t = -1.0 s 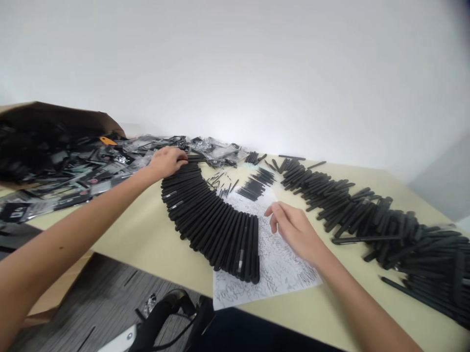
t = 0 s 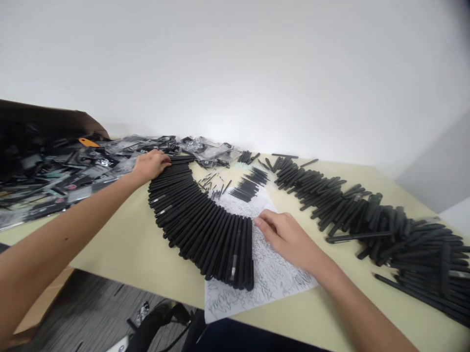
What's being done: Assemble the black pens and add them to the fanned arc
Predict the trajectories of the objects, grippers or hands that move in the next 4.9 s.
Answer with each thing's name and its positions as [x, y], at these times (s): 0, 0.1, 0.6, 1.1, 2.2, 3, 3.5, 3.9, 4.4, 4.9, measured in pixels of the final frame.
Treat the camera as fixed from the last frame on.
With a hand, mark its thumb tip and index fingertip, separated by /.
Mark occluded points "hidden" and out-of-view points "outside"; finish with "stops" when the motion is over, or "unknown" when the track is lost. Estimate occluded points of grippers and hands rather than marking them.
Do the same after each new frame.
black pen: hidden hidden hidden hidden [280, 205] [251, 205] [256, 214] [253, 210] [258, 216] [256, 211]
black pen: hidden hidden hidden hidden [291, 215] [281, 205] stops
left hand: [176, 161]/[171, 163] [182, 161]/[177, 162] [276, 174]/[270, 171] unknown
right hand: [258, 219]/[264, 233] [261, 218]/[263, 228] [267, 216]/[266, 212] [273, 214]/[269, 211] [287, 190]/[283, 202] [267, 210]/[267, 221] [262, 218]/[258, 225] [262, 216]/[255, 213] [260, 219]/[257, 217] [264, 216]/[263, 223]

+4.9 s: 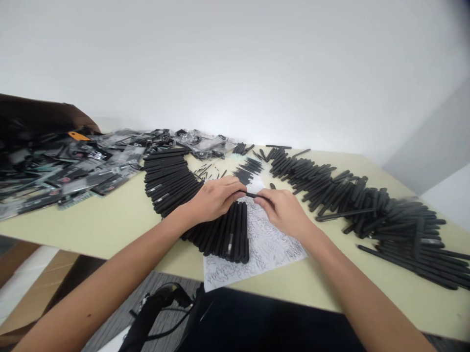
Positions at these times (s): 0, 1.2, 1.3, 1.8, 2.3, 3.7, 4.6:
black pen: [249, 195] [247, 197] [249, 198] [249, 195] [248, 196] [246, 199] [216, 179]
left hand: [243, 193]/[246, 194] [247, 200]/[248, 196] [248, 200]/[246, 198] [245, 197]/[244, 195] [245, 197]/[243, 196] [245, 198]/[234, 206] [229, 174]/[221, 187]
right hand: [257, 198]/[257, 206] [255, 197]/[258, 211] [256, 196]/[258, 210] [257, 192]/[260, 208] [257, 195]/[260, 204] [253, 201]/[250, 205] [265, 192]/[262, 197]

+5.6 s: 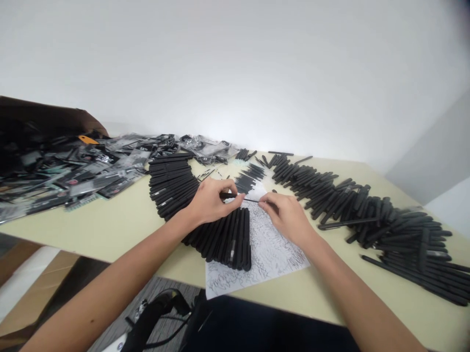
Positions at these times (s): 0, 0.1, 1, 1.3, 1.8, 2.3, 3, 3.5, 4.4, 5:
black pen: [228, 196] [230, 196] [222, 185] [221, 184] [222, 188] [221, 188] [221, 188] [219, 181] [224, 184] [230, 195]
thin pen refill: [252, 200] [246, 201] [243, 193] [239, 198] stops
thin pen refill: hidden hidden hidden hidden hidden [238, 191] [237, 194] [236, 184] [248, 189] [249, 200]
left hand: [241, 198]/[234, 200] [247, 204]/[241, 198] [231, 189]/[229, 187] [228, 188]/[226, 182] [230, 191]/[228, 184] [226, 191]/[227, 188] [227, 191]/[229, 190] [232, 178]/[227, 184] [236, 188]/[238, 186] [243, 202]/[245, 198]
right hand: [262, 203]/[260, 207] [260, 203]/[258, 209] [268, 203]/[267, 207] [263, 204]/[261, 205] [262, 201]/[261, 203] [263, 200]/[261, 199] [263, 202]/[262, 202] [268, 196]/[266, 197] [273, 195]/[270, 196] [262, 202]/[261, 208]

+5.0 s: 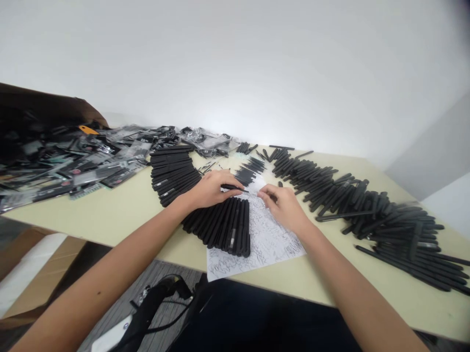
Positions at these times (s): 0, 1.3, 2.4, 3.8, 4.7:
black pen: [230, 187] [230, 185] [230, 186] [249, 195] [246, 187]
right hand: [261, 193]/[260, 200] [265, 191]/[257, 188] [262, 193]/[256, 193] [254, 200]/[253, 196] [265, 183]/[264, 198]

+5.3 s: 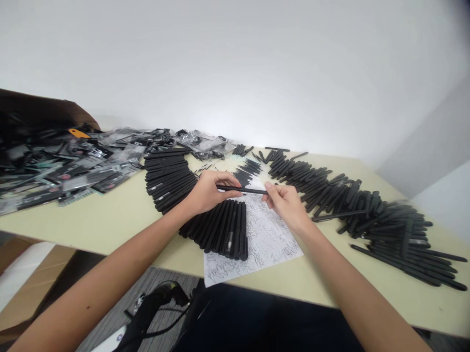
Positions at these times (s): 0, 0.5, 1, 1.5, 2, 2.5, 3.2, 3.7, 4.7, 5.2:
black pen: [242, 190] [242, 189] [239, 188] [240, 189] [241, 191] [240, 191] [217, 177] [169, 150] stops
black pen: [276, 186] [276, 186] [276, 186] [276, 186] [276, 186] [276, 186] [276, 186] [276, 186] [277, 189] [256, 186]
left hand: [245, 196]/[240, 188] [244, 195]/[239, 188] [243, 194]/[238, 188] [242, 193]/[238, 189] [242, 196]/[239, 192] [242, 196]/[237, 192] [229, 178]/[230, 176] [179, 154]/[170, 154] [229, 177]/[228, 176] [254, 185]/[251, 178]
right hand: [264, 183]/[265, 202] [264, 183]/[265, 203] [262, 186]/[262, 197] [258, 191]/[258, 194] [263, 185]/[267, 213] [261, 186]/[266, 208] [263, 183]/[257, 199] [257, 189]/[254, 205] [282, 193]/[285, 196] [268, 191]/[257, 186]

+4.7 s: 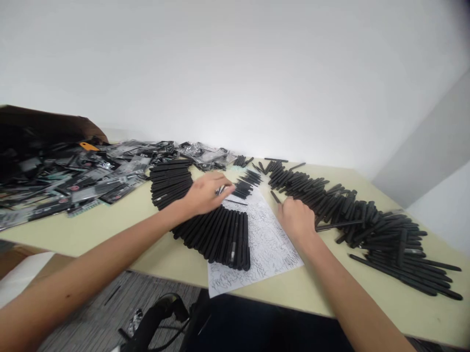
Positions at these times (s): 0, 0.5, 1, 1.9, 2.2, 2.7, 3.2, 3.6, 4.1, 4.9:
black pen: [278, 199] [258, 197] [247, 202] [251, 206] [251, 208] [251, 206] [254, 207] [256, 207] [255, 212] [253, 211]
left hand: [233, 189]/[231, 187] [256, 196]/[253, 190] [252, 206]/[247, 201] [247, 208]/[255, 204] [247, 211]/[248, 208] [247, 208]/[245, 206] [248, 206]/[244, 207] [247, 204]/[240, 209] [245, 205]/[232, 214] [250, 209]/[235, 217]
right hand: [282, 203]/[285, 206] [269, 202]/[259, 197] [258, 208]/[254, 210] [255, 208]/[259, 216] [253, 212]/[255, 214] [260, 207]/[258, 218] [262, 202]/[262, 214] [257, 211]/[255, 211] [255, 213]/[260, 217] [255, 213]/[255, 214]

